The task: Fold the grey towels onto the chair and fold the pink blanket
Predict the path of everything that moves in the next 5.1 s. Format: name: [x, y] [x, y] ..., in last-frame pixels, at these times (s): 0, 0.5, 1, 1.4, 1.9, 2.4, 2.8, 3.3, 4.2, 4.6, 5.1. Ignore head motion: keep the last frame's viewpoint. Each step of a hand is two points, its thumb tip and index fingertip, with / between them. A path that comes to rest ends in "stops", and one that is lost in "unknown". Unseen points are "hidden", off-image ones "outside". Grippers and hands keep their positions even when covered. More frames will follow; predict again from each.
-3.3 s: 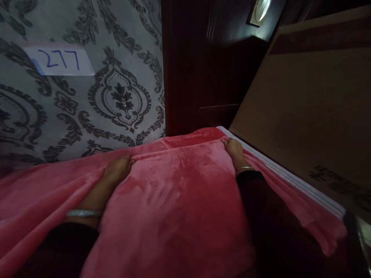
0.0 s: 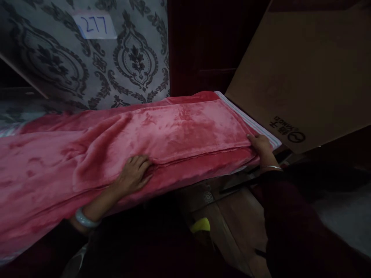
pink fleece blanket: [119, 151] [118, 152] [119, 152] [130, 145] stops
left hand: [152, 172]/[152, 164] [146, 173]/[148, 174] [151, 176]/[154, 175] [165, 150]/[168, 137] [150, 138]/[146, 129] [165, 128]/[165, 119] [154, 121]/[150, 116] [153, 122]/[148, 116] [154, 121]/[147, 115] [155, 119]/[150, 115] [164, 155]/[167, 147]
right hand: [247, 136]/[249, 140] [257, 131]/[258, 134] [254, 135]/[255, 139] [213, 130]/[216, 121] [201, 137]/[201, 128] [197, 124]/[197, 118] [201, 120]/[202, 114] [207, 108]/[209, 105] [214, 118]/[216, 112] [231, 125]/[233, 121] [252, 140]/[260, 135]

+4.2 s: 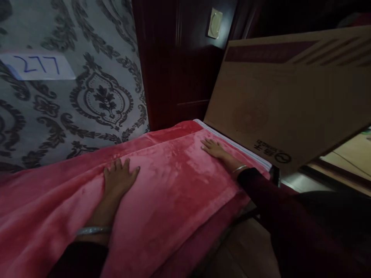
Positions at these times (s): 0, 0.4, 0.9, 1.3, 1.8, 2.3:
pink fleece blanket: [99, 208] [99, 208] [99, 208] [99, 208] [99, 208] [124, 211]
left hand: [137, 167]/[127, 160] [138, 166]/[131, 159] [159, 225]/[161, 207] outside/[152, 261] outside unknown
right hand: [205, 149]/[204, 142] [225, 156]/[225, 150] [253, 171]/[257, 162] [235, 194]/[230, 180] [179, 250]/[169, 229] [176, 244]/[161, 225]

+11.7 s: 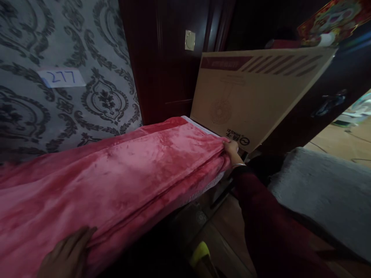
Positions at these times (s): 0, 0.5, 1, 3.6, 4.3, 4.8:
pink fleece blanket: hidden hidden [86, 193] [134, 186] stops

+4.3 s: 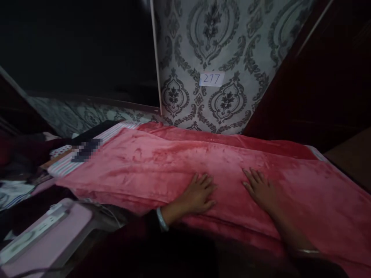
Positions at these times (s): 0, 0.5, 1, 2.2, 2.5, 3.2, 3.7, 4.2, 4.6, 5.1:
pink fleece blanket: [203, 176] [203, 176] [203, 176] [195, 178] [202, 175] [199, 178] [208, 174] [206, 172] [207, 173] [210, 172]
left hand: [215, 205]/[217, 187] [149, 153]/[154, 150] [135, 137]/[141, 134] [132, 136]/[134, 135] [134, 132]/[134, 131] [110, 123]/[114, 123] [143, 155]/[149, 152] [145, 169]/[151, 164] [129, 175]/[135, 169] [124, 176]/[130, 172]

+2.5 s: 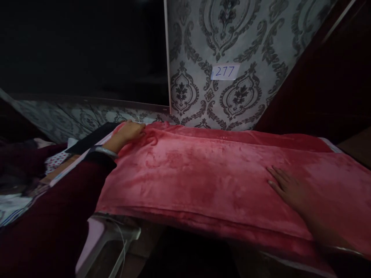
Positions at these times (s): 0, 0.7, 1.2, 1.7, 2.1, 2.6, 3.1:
pink fleece blanket: [214, 174] [214, 177] [221, 172] [219, 170] [220, 172] [223, 170] [224, 178]
left hand: [143, 134]/[142, 132] [118, 126]/[121, 125] [161, 160]/[167, 156] [167, 176]/[172, 170] [149, 183]/[154, 176] [143, 185]/[148, 180] [82, 199]/[88, 194]

